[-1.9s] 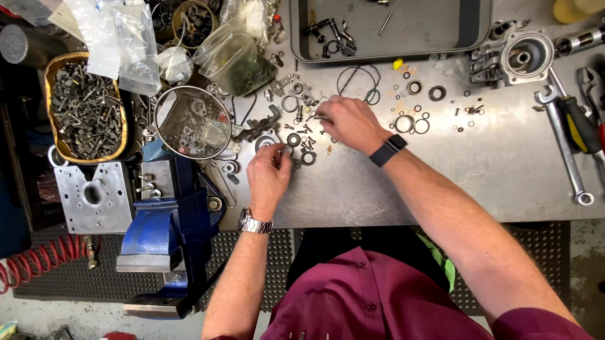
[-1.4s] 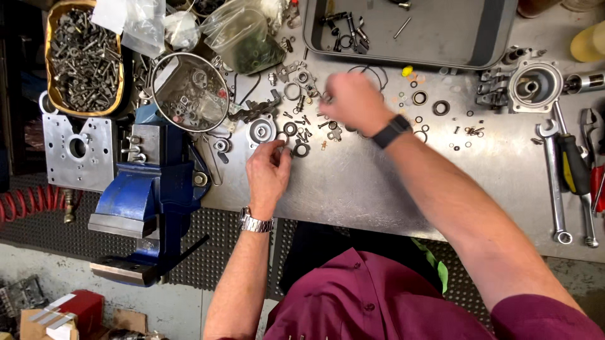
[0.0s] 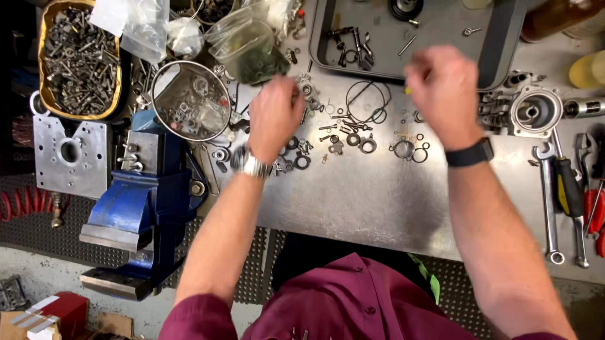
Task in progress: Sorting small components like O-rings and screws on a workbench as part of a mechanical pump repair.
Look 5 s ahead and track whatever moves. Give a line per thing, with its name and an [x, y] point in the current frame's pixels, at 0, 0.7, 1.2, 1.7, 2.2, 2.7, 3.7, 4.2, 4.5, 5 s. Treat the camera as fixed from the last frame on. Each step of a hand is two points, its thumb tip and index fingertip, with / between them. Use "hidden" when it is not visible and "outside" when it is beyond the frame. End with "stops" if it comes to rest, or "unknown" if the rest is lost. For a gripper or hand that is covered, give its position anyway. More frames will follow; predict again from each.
flat metal lever plate: [336, 147] [336, 147] [336, 147] [336, 147] hidden hidden [373, 174] stops
small cylindrical metal fitting: hidden [348, 165] [398, 174] stops
left hand: [305, 99]/[298, 97] [346, 167]/[342, 154] [323, 114]/[323, 118] [341, 175]/[341, 161] [332, 157]/[330, 150] [327, 148]/[331, 139] [345, 169]/[348, 154] [338, 164]/[336, 153] [309, 173]/[297, 157] [301, 159]/[303, 149]
right hand: [411, 69]/[413, 60] [354, 165]/[353, 158] [392, 175]/[396, 168] [396, 183]/[407, 172] [345, 162]/[347, 162] [345, 167]/[342, 166] [378, 194]/[378, 194] [374, 197]/[377, 193] [341, 184]/[338, 177] [326, 174]/[318, 162]

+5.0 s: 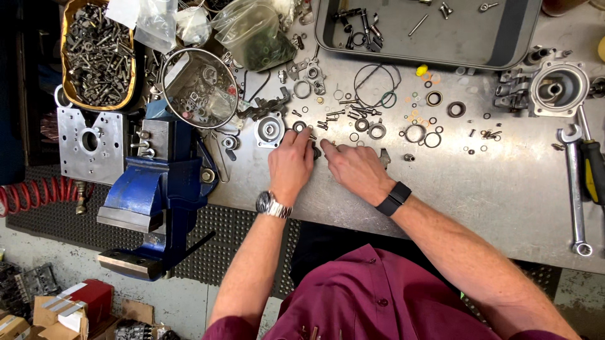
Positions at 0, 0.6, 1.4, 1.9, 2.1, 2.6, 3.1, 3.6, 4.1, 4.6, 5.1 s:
clear plastic bag of dark O-rings: [255, 40] [255, 40] [255, 40] [269, 38] [281, 34] [281, 34] [281, 34] [281, 34] [273, 40] stops
left hand: [309, 145]/[311, 134] [371, 166]/[371, 160] [290, 192]/[297, 197] [263, 46]/[257, 30] [288, 45]/[282, 36] [418, 102]/[425, 102] [421, 99]/[425, 101] [268, 44]/[253, 16] [249, 46]/[246, 29] [244, 36]/[253, 34] [247, 30]/[253, 26]
right hand: [334, 159]/[326, 147] [378, 173]/[379, 162] [477, 178]/[480, 171] [476, 178]/[477, 172] [475, 178]/[476, 171] [476, 178]/[478, 172] [476, 177]/[481, 168] [474, 179]/[481, 166] [473, 171]/[487, 163] [433, 121]/[427, 121] [424, 126]/[427, 124]

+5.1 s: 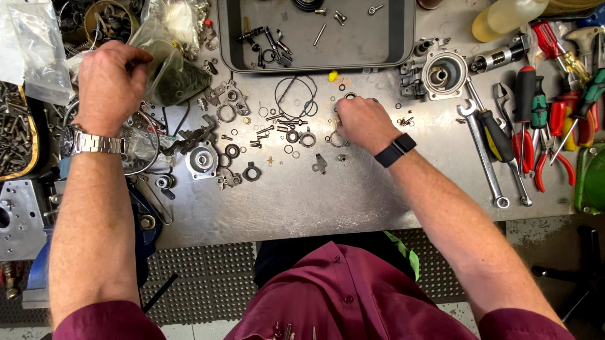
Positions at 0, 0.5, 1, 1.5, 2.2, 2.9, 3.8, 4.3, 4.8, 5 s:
clear plastic bag of dark O-rings: [172, 74] [168, 69] [245, 138] [327, 222] [238, 188] outside [50, 53] [135, 94] hidden hidden
small plastic bag of copper washers and yellow caps: hidden hidden [156, 54] [156, 54] [156, 54] [158, 36] [271, 115] [343, 168] [336, 213] [313, 208]
left hand: [144, 65]/[149, 59] [141, 49]/[144, 52] [204, 135]/[220, 123] [313, 205]/[325, 200] [235, 193]/[237, 191] outside [173, 7]/outside [357, 175]/[359, 175] [336, 219]/[335, 218] [301, 211]/[304, 212]
right hand: [344, 124]/[346, 122] [428, 149]/[428, 150] [423, 154]/[424, 153] [345, 237]/[335, 217] [259, 137]/[252, 129] [125, 27]/[133, 34] [263, 112]/[266, 106] [360, 192]/[369, 197] [341, 236]/[344, 236] [319, 246]/[323, 243]

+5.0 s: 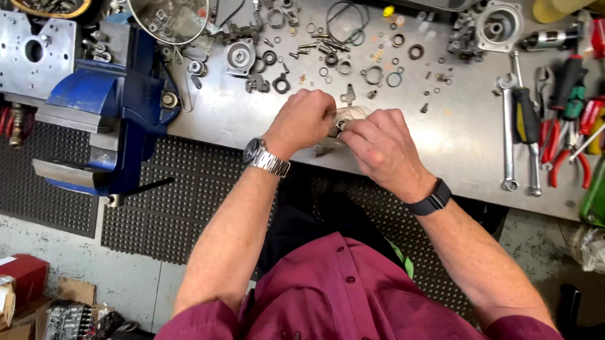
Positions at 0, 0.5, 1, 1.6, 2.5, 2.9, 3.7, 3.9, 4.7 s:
small plastic bag of copper washers and yellow caps: [337, 130] [318, 134] [313, 137] [315, 143] [320, 141] [321, 140] [324, 138] stops
left hand: [330, 118]/[331, 123] [294, 124]/[304, 124] [303, 141]/[307, 135] [312, 148]/[311, 133] [313, 137]/[317, 129] [313, 140]/[318, 133] [322, 139]/[320, 133] stops
right hand: [344, 139]/[347, 140] [325, 153]/[324, 140] [321, 164]/[316, 138] [326, 166]/[324, 141] [330, 160]/[331, 136] stops

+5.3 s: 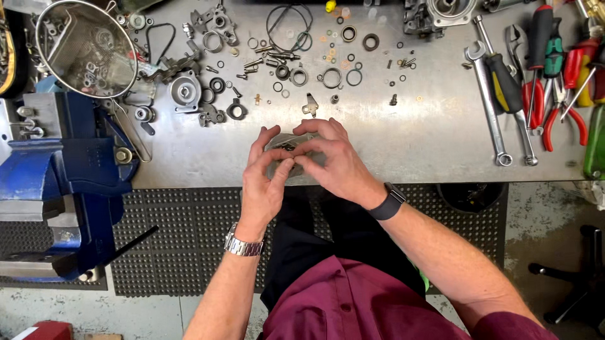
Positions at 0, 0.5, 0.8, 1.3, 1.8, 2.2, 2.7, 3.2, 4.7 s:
small plastic bag of copper washers and yellow caps: [291, 153] [299, 143] [300, 148] [295, 149] [294, 149] [296, 147] [287, 156] [292, 153] [281, 156]
left hand: [291, 160]/[294, 158] [302, 148]/[302, 143] [301, 158]/[302, 146] [295, 165]/[294, 151] [291, 158]/[290, 152] [292, 157]/[290, 153] [290, 168]/[289, 167] [283, 164]/[287, 158] [275, 177]/[274, 165]
right hand: [295, 160]/[295, 156] [405, 114]/[404, 111] [379, 123]/[380, 120] [301, 162]/[308, 150] [300, 156]/[297, 149] [303, 157]/[301, 150] [296, 167]/[295, 164] [410, 114]/[408, 111] [294, 172]/[288, 163]

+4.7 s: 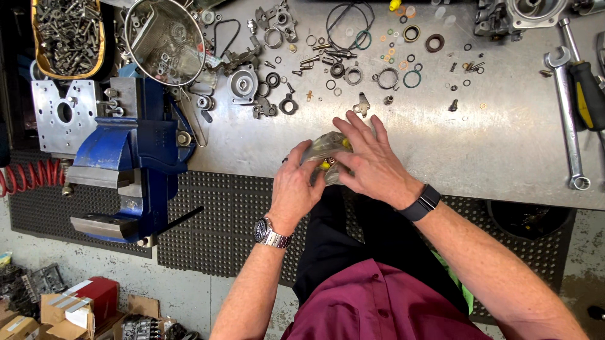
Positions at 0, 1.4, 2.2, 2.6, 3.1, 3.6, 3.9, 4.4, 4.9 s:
small plastic bag of copper washers and yellow caps: [330, 154] [329, 157] [327, 157] [329, 156] [325, 154] [330, 152] [332, 150] [341, 150] [344, 153]
left hand: [322, 173]/[322, 162] [323, 181]/[328, 170] [325, 179]/[324, 167] [327, 177]/[321, 164] [327, 166]/[323, 159] [325, 160]/[324, 156] [325, 158]/[323, 156] [324, 156]/[319, 155] [320, 150]/[321, 152]
right hand: [341, 171]/[336, 161] [338, 179]/[336, 164] [335, 184]/[334, 164] [336, 181]/[333, 162] [334, 180]/[331, 160] [338, 178]/[334, 156] [338, 178]/[335, 155] [374, 157]/[373, 142] [484, 120]/[486, 103]

